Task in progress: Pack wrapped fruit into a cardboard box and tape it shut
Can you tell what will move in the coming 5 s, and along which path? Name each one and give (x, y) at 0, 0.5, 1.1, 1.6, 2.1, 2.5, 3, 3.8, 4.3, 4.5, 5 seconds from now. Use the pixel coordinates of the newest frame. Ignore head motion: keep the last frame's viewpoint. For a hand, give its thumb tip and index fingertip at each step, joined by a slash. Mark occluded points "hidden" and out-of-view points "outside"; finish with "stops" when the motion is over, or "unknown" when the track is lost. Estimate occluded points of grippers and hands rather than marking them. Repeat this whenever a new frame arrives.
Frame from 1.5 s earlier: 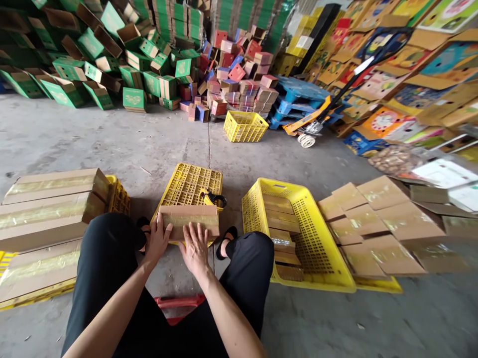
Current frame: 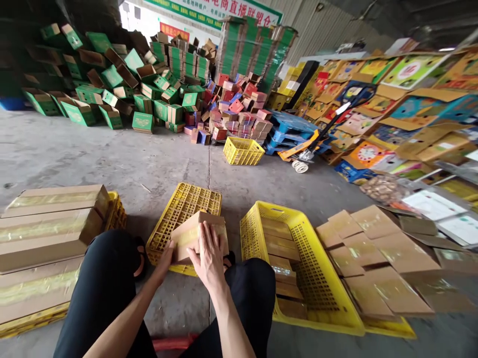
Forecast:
taped brown cardboard box: (197, 238) (186, 232) (186, 233) (186, 232) (186, 233) (186, 230) (185, 231) (186, 234) (185, 233) (185, 233) (185, 237)
left hand: (173, 241)/(177, 235) (164, 241)/(171, 225) (178, 246)/(177, 227) (190, 251)/(193, 231) (191, 256)/(193, 231) (193, 257)/(192, 231) (186, 242)/(193, 227) (176, 238)/(179, 221) stops
right hand: (190, 247)/(199, 223) (168, 245)/(165, 230) (187, 253)/(193, 232) (195, 248)/(194, 233) (199, 248)/(197, 234) (194, 234)/(193, 222) (194, 227)/(191, 219) (198, 227)/(193, 221) (189, 228)/(189, 220) (182, 236)/(184, 224) (194, 257)/(196, 239)

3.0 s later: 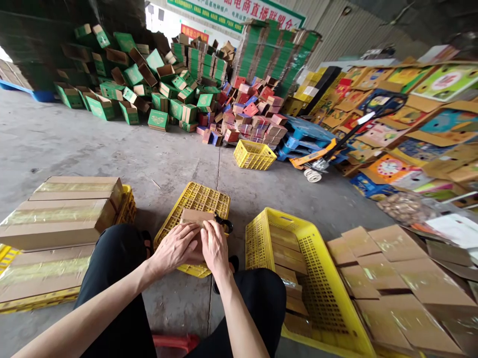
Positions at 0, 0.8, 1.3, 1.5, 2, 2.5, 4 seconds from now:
taped brown cardboard box: (196, 232) (197, 235) (196, 234) (196, 234) (196, 238) (195, 239) (196, 245)
left hand: (197, 243)/(204, 229) (187, 239)/(191, 222) (187, 237)/(191, 221) (187, 238)/(189, 222) (185, 239)/(188, 221) (184, 241)/(188, 221) (169, 237)/(172, 231)
right hand: (205, 229)/(202, 221) (209, 230)/(205, 222) (201, 230)/(200, 221) (193, 237)/(195, 224) (203, 260)/(206, 242) (212, 240)/(208, 229) (170, 254)/(171, 237)

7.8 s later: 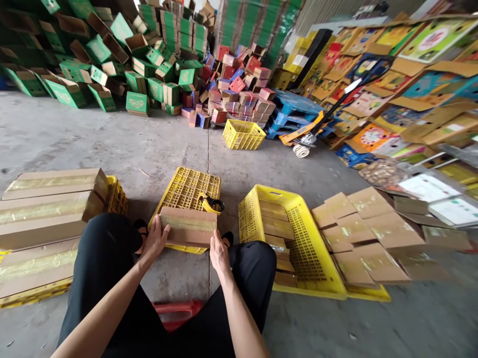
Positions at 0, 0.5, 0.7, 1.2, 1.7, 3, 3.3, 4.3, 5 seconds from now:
taped brown cardboard box: (187, 228) (188, 227) (187, 225) (186, 225) (187, 222) (187, 225) (188, 226) (203, 219) (192, 212)
left hand: (167, 227)/(158, 215) (171, 239)/(162, 223) (177, 241)/(169, 224) (184, 239)/(186, 224) (174, 231)/(169, 219) (170, 231)/(166, 218) (169, 228)/(165, 217) (177, 223)/(177, 220) (171, 219)/(180, 204)
right hand: (212, 238)/(212, 229) (204, 237)/(210, 228) (196, 238)/(201, 228) (188, 237)/(185, 224) (184, 230)/(185, 222) (194, 229)/(194, 219) (213, 231)/(213, 221) (213, 223)/(219, 207) (177, 218)/(179, 202)

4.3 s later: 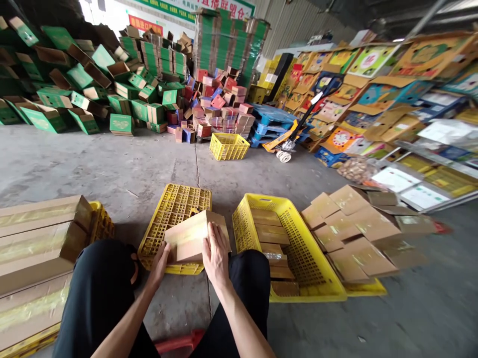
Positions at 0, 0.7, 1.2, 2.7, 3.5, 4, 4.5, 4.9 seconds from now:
taped brown cardboard box: (194, 237) (182, 230) (180, 231) (184, 230) (182, 230) (180, 233) stops
left hand: (167, 244)/(168, 240) (160, 241)/(169, 224) (172, 243)/(175, 227) (191, 245)/(183, 219) (186, 246)/(181, 218) (184, 252)/(174, 219) (180, 247)/(179, 225) (174, 252)/(181, 237)
right hand: (205, 239)/(209, 221) (166, 239)/(167, 223) (193, 240)/(189, 226) (194, 230)/(190, 223) (174, 227)/(179, 214) (177, 238)/(188, 214) (178, 244)/(181, 225) (182, 246)/(179, 233)

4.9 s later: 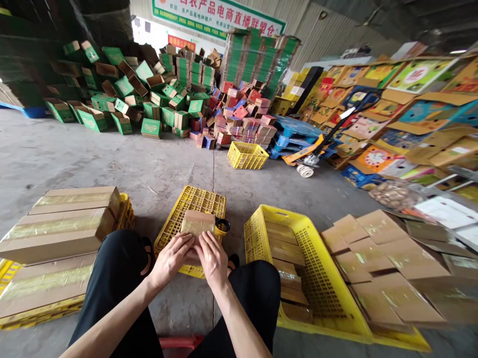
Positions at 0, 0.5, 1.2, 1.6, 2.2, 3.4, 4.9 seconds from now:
taped brown cardboard box: (197, 234) (197, 233) (196, 235) (198, 237) (188, 235) (190, 243) (191, 243)
left hand: (189, 251)/(197, 237) (188, 254)/(196, 242) (187, 253)/(195, 237) (200, 236)/(204, 226) (182, 227)/(187, 214) (179, 253)/(173, 237) (191, 256)/(196, 241)
right hand: (198, 246)/(196, 233) (176, 241)/(177, 225) (200, 235)/(209, 217) (207, 237)/(210, 224) (200, 256)/(198, 246) (198, 256)/(206, 245) (178, 242)/(182, 233)

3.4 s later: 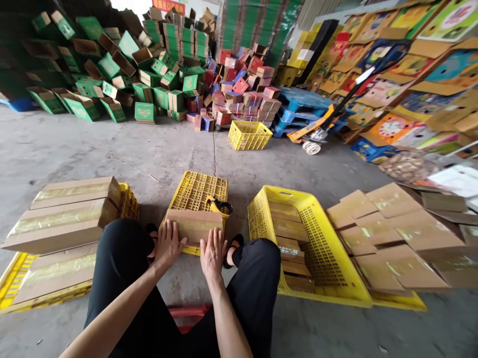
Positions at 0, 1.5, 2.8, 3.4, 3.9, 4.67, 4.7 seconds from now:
left hand: (183, 238)/(176, 223) (195, 240)/(199, 226) (181, 227)/(172, 216) (203, 243)/(201, 227) (183, 226)/(178, 216) (178, 225)/(181, 216) (178, 225)/(181, 216)
right hand: (202, 240)/(209, 230) (180, 228)/(184, 219) (219, 229)/(220, 219) (219, 227)/(218, 225) (210, 230)/(214, 221) (180, 230)/(177, 218) (182, 229)/(180, 218)

